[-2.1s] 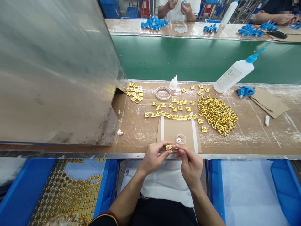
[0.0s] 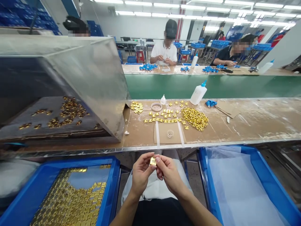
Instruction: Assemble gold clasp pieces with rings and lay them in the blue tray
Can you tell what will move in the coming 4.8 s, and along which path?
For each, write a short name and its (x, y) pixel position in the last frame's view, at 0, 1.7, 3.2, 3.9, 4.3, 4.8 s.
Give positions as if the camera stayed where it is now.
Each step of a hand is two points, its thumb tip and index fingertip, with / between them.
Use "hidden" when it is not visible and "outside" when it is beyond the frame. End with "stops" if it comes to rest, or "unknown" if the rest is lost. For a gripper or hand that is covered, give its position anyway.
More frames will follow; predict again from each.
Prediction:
gold square clasp piece: (153, 161) (120, 156) (159, 140) (160, 140) (159, 142) (155, 141)
gold ring: hidden (108, 163) (163, 139) (163, 140) (162, 142) (157, 141)
left hand: (156, 164)/(154, 155) (124, 156)/(128, 150) (161, 143)/(160, 139) (163, 143)/(162, 139) (162, 145)/(161, 142) (155, 144)/(156, 142)
right hand: (155, 157)/(153, 167) (104, 168)/(103, 165) (163, 139)/(162, 139) (163, 140)/(161, 142) (162, 142)/(160, 144) (159, 140)/(154, 139)

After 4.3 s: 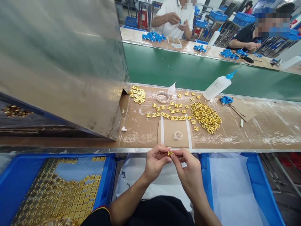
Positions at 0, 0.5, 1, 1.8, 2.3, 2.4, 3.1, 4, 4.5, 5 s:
gold square clasp piece: (169, 153) (163, 152) (163, 152) (158, 153) (154, 154) (154, 152) (153, 153) (154, 158) (155, 173) (145, 186)
gold ring: (171, 153) (166, 152) (165, 153) (161, 154) (157, 153) (157, 152) (157, 152) (158, 158) (161, 174) (149, 184)
left hand: (173, 160)/(170, 153) (165, 158)/(164, 151) (163, 157)/(162, 153) (158, 155)/(159, 150) (152, 152)/(157, 157) (151, 151)/(156, 156) (153, 145)/(154, 155) (153, 153)/(154, 160) (153, 169)/(157, 175) (141, 186)/(148, 185)
right hand: (172, 154)/(169, 155) (168, 152)/(162, 150) (167, 151)/(160, 151) (164, 151)/(156, 148) (160, 152)/(157, 155) (160, 152)/(156, 154) (161, 153)/(157, 156) (162, 158)/(158, 161) (165, 174)/(163, 180) (154, 183)/(152, 190)

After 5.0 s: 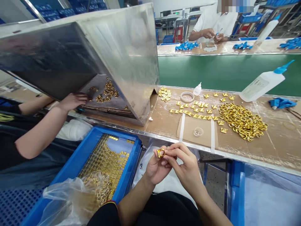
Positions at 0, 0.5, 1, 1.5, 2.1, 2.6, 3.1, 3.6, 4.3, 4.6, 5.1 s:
gold square clasp piece: (159, 154) (159, 164) (163, 154) (164, 140) (162, 137) (157, 136) (164, 137) (165, 137) (167, 130) (172, 127) (169, 130)
gold ring: (162, 153) (163, 163) (167, 154) (167, 140) (165, 136) (160, 135) (167, 136) (168, 136) (170, 130) (175, 127) (172, 128)
left hand: (156, 149)/(161, 157) (156, 159)/(160, 167) (166, 145)/(165, 157) (162, 134)/(165, 144) (163, 130)/(165, 140) (157, 129)/(160, 140) (163, 129)/(165, 140) (164, 130)/(167, 141) (167, 124)/(169, 134) (171, 121)/(173, 132) (168, 123)/(170, 134)
right hand: (166, 154)/(164, 157) (167, 166)/(165, 167) (171, 156)/(169, 156) (170, 143)/(169, 142) (167, 139)/(167, 139) (162, 136)/(162, 137) (170, 137)/(168, 139) (171, 137)/(170, 138) (173, 132)/(171, 131) (176, 129)/(176, 128) (175, 130)/(173, 130)

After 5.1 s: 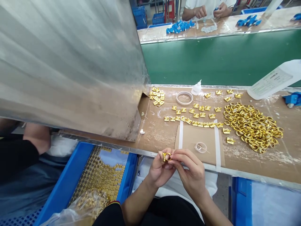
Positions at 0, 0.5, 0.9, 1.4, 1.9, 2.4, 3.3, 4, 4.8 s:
gold square clasp piece: (164, 157) (159, 165) (157, 171) (161, 180) (165, 183) (166, 179) (160, 170) (160, 172) (158, 170)
gold ring: (167, 157) (162, 166) (160, 173) (165, 182) (169, 186) (170, 181) (164, 171) (164, 172) (161, 170)
left hand: (161, 151)/(165, 160) (155, 161)/(161, 167) (153, 166)/(161, 172) (159, 175)/(166, 179) (167, 183)/(168, 182) (167, 177)/(169, 181) (157, 166)/(161, 171) (156, 169)/(162, 173) (155, 165)/(159, 170)
right hand: (171, 159)/(169, 161) (165, 167)/(165, 171) (163, 174)/(161, 163) (170, 177)/(166, 176) (173, 178)/(169, 185) (174, 175)/(169, 180) (167, 173)/(165, 174) (166, 173)/(165, 178) (164, 170)/(163, 177)

